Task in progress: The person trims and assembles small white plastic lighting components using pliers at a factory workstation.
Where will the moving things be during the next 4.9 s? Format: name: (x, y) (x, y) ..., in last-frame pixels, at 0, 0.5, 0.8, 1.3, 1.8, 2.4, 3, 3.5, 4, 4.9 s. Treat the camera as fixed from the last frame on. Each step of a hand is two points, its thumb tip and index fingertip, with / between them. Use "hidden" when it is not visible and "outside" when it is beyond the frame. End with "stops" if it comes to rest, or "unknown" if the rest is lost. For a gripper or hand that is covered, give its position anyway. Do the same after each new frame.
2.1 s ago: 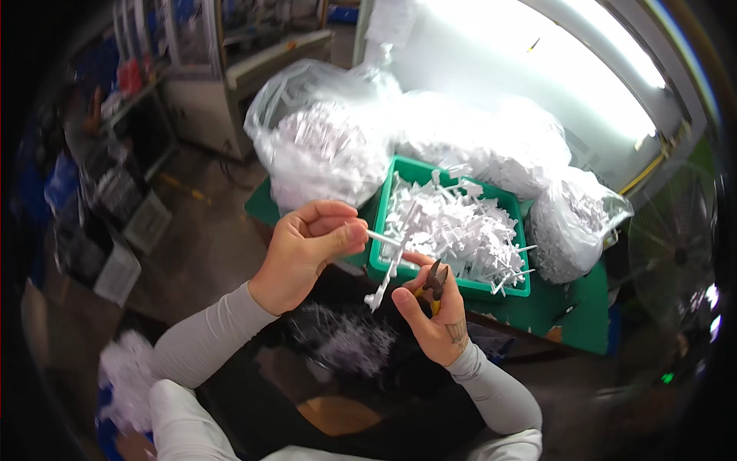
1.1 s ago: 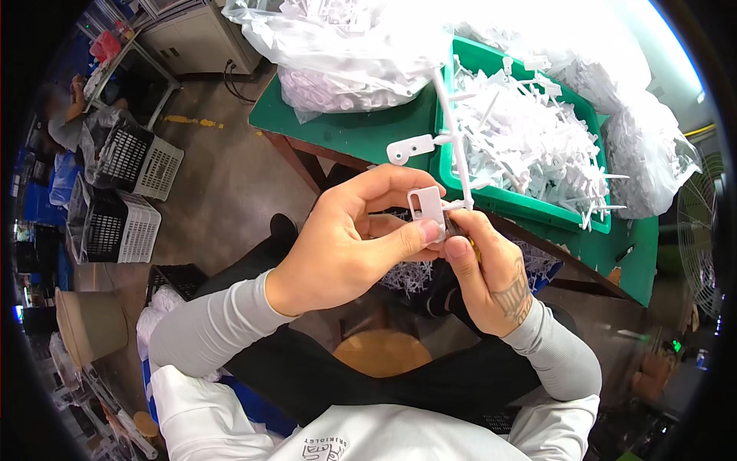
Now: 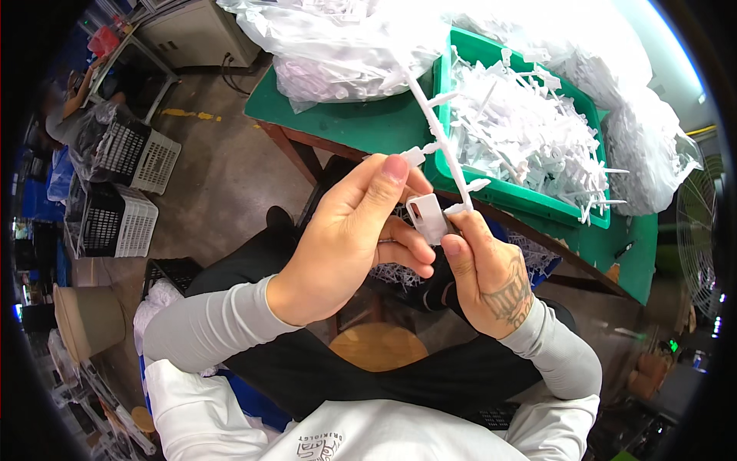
yellow-handled cutting pliers: (451, 224) (447, 226) (463, 222) (455, 223) (444, 212) hidden hidden hidden hidden (428, 251)
white plastic sprue: (440, 136) (440, 143) (463, 172) (463, 205) (435, 187) hidden hidden hidden hidden hidden
white slotted plastic piece: (427, 218) (420, 221) (424, 225) (428, 250) (397, 162) hidden hidden hidden hidden hidden
left hand: (388, 154)/(424, 183) (402, 168)/(425, 178) (420, 191)/(429, 187) (427, 215)/(439, 214) (380, 116)/(398, 121) outside (350, 51)/(346, 34) (466, 120)/(460, 100) (508, 56)/(482, 76) (493, 32)/(491, 41)
right hand: (444, 241)/(446, 217) (441, 247)/(445, 224) (464, 235)/(483, 170) (454, 234)/(456, 210) (444, 230)/(452, 222) (401, 292)/(410, 274) (413, 292)/(420, 279) (416, 271)/(425, 256) (417, 268)/(422, 255) (423, 264)/(431, 250)

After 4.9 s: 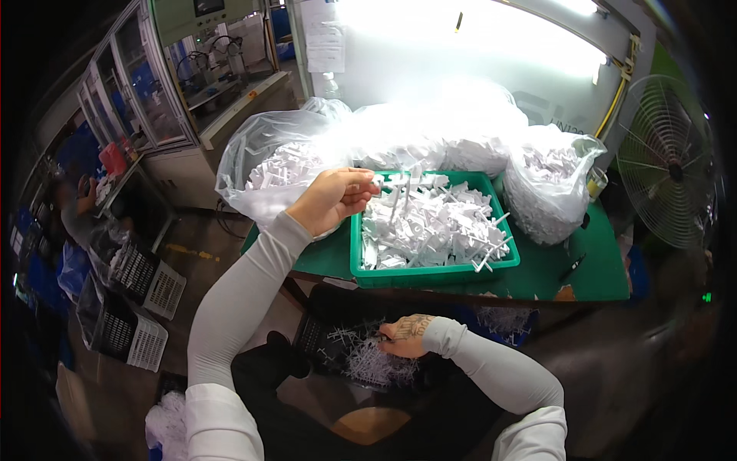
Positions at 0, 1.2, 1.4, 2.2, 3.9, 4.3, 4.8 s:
yellow-handled cutting pliers: (383, 337) (368, 321) (380, 296) (370, 307) stops
white plastic sprue: (403, 194) (385, 167) (328, 217) (349, 254) (361, 282) (365, 290) (367, 290)
white slotted plastic piece: hidden (365, 204) (337, 265) (347, 303) (345, 320) (350, 321) (352, 323)
left hand: (369, 174)/(374, 179) (364, 205)/(368, 197) (332, 268)/(334, 252) (346, 306)/(349, 290) (337, 301)/(352, 298) (343, 302)/(355, 300) (348, 302)/(359, 303)
right hand: (379, 345)/(389, 336) (370, 330)/(374, 321) (382, 301)/(375, 300) (366, 315)/(364, 302) (370, 315)/(372, 294) (370, 317)/(373, 302) (368, 316)/(375, 303)

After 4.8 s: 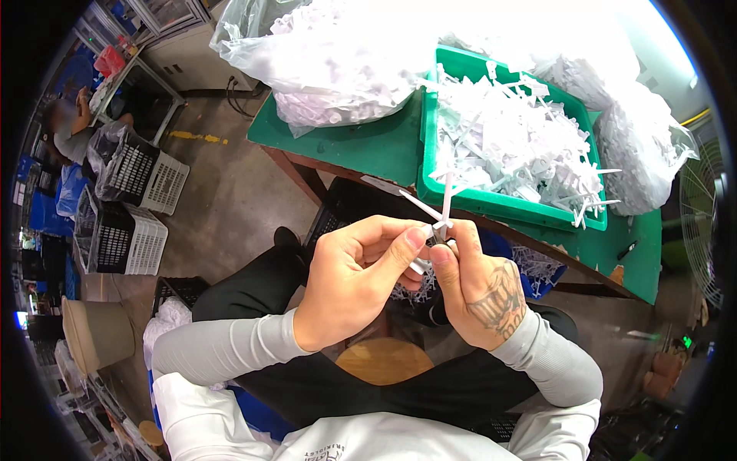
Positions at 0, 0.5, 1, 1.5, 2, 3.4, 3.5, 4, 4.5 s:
yellow-handled cutting pliers: (440, 236) (437, 228) (441, 233) (445, 239) (449, 246) (438, 232) (439, 234) (438, 235) (456, 229)
white plastic sprue: (443, 216) (430, 205) hidden hidden hidden hidden hidden hidden hidden
white plastic sprue: hidden hidden (446, 103) (446, 103) (433, 97) (423, 147) (432, 154) (430, 157) (430, 165)
white slotted plastic piece: (417, 266) (369, 134) hidden hidden hidden hidden hidden hidden hidden
white slotted plastic piece: hidden hidden hidden hidden (411, 126) (408, 223) (413, 229) (413, 232) (405, 228)
left hand: (418, 234)/(428, 233) (338, 95)/(360, 96) outside outside (413, 116)/(405, 107) (401, 213)/(396, 162) (407, 215)/(403, 166) (411, 218)/(411, 178) (394, 184)/(408, 189)
right hand: (436, 254)/(446, 234) (436, 248)/(450, 237) (401, 296)/(415, 285) (420, 293)/(429, 289) (439, 234)/(437, 224) (439, 246)/(434, 238) (437, 249)/(434, 240) (437, 249)/(433, 238) (449, 246)/(446, 231)

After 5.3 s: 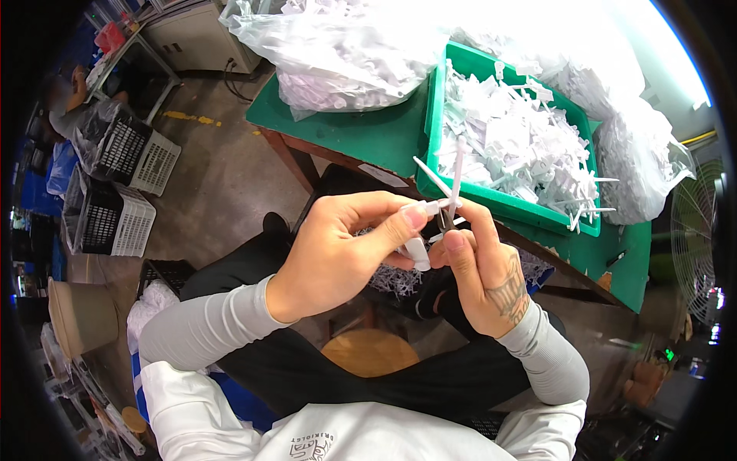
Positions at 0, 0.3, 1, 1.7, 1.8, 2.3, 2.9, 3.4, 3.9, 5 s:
white plastic sprue: (451, 196) (453, 205) (451, 207) (453, 211) (454, 209) (435, 202) (380, 280) (376, 290) hidden hidden
white slotted plastic piece: (416, 251) (413, 257) (408, 265) (413, 268) (416, 267) (380, 103) hidden hidden hidden hidden
left hand: (419, 211)/(430, 213) (422, 220)/(426, 226) (419, 216)/(425, 233) (422, 227)/(430, 235) (426, 226)/(432, 235) (356, 51)/(373, 62) outside outside outside (380, 131)/(392, 120)
right hand: (449, 237)/(451, 199) (450, 239)/(448, 218) (445, 242)/(443, 223) (443, 243)/(448, 227) (443, 241)/(450, 228) (434, 242)/(448, 233) (404, 306)/(417, 293) (397, 309)/(409, 298) (403, 302)/(419, 296) (454, 249)/(438, 217)

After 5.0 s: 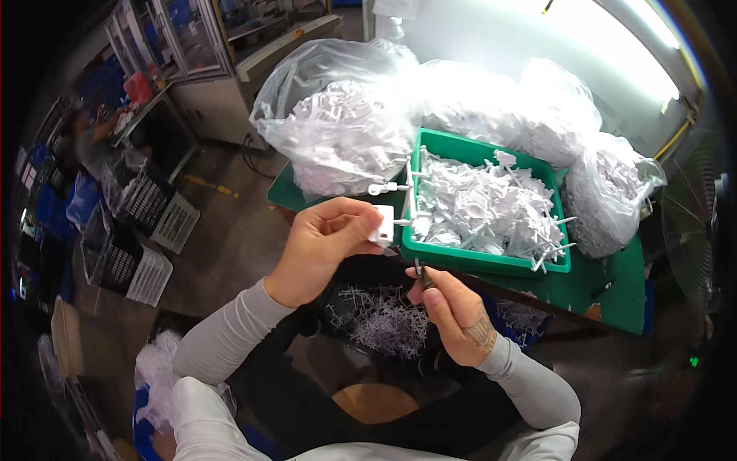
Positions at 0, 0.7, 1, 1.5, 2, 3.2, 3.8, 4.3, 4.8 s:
white plastic sprue: (411, 190) (415, 209) (412, 208) (403, 214) (418, 240) (421, 257) hidden hidden hidden
white slotted plastic piece: (381, 225) (397, 266) (398, 267) (392, 270) (391, 279) (387, 298) hidden hidden hidden
left hand: (363, 214)/(373, 205) (393, 268)/(369, 208) (395, 272)/(380, 216) (367, 229)/(389, 242) (383, 251)/(401, 256) (392, 269)/(399, 282) (361, 27)/(364, 26) (388, 34)/(387, 39) (522, 204)/(521, 199)
right hand: (425, 296)/(413, 274) (422, 289)/(417, 273) (420, 291)/(417, 276) (417, 293)/(417, 279) (426, 284)/(433, 244) (422, 287)/(424, 269) (395, 348)/(406, 341) (395, 346)/(411, 341) (391, 336)/(400, 335)

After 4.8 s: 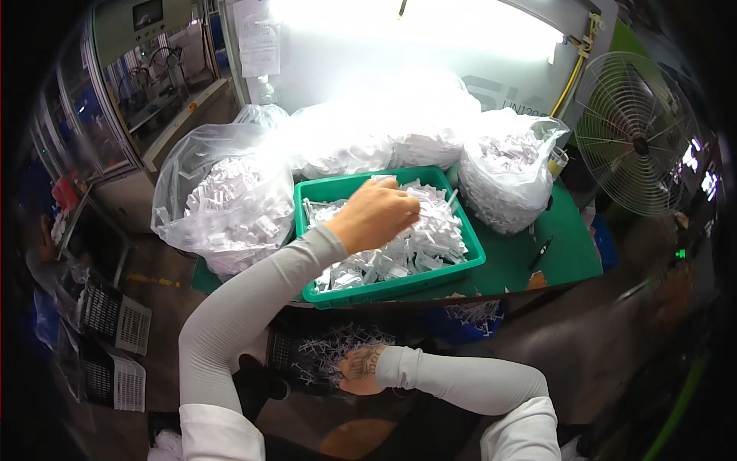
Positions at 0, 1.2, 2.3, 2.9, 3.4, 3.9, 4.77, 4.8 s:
yellow-handled cutting pliers: hidden (374, 277) (327, 322) (330, 324) (332, 315) (335, 317) (339, 333) (334, 338)
white plastic sprue: hidden (343, 297) (289, 272) (298, 275) (314, 291) (327, 296) (327, 311) (323, 321)
white slotted plastic piece: hidden (313, 329) (300, 324) (302, 324) (298, 339) (304, 348) hidden hidden
left hand: (415, 219)/(413, 213) (313, 335)/(304, 308) (298, 322)/(297, 306) (269, 297)/(294, 295) (289, 314)/(304, 311) (300, 319)/(312, 320) (266, 300)/(271, 297) (254, 294)/(260, 291)
right hand: (339, 377)/(351, 373) (339, 309)/(353, 290) (331, 331)/(328, 322) (333, 331)/(332, 323) (337, 324)/(333, 289) (339, 326)/(335, 301) (340, 338)/(343, 331) (338, 344)/(342, 336)

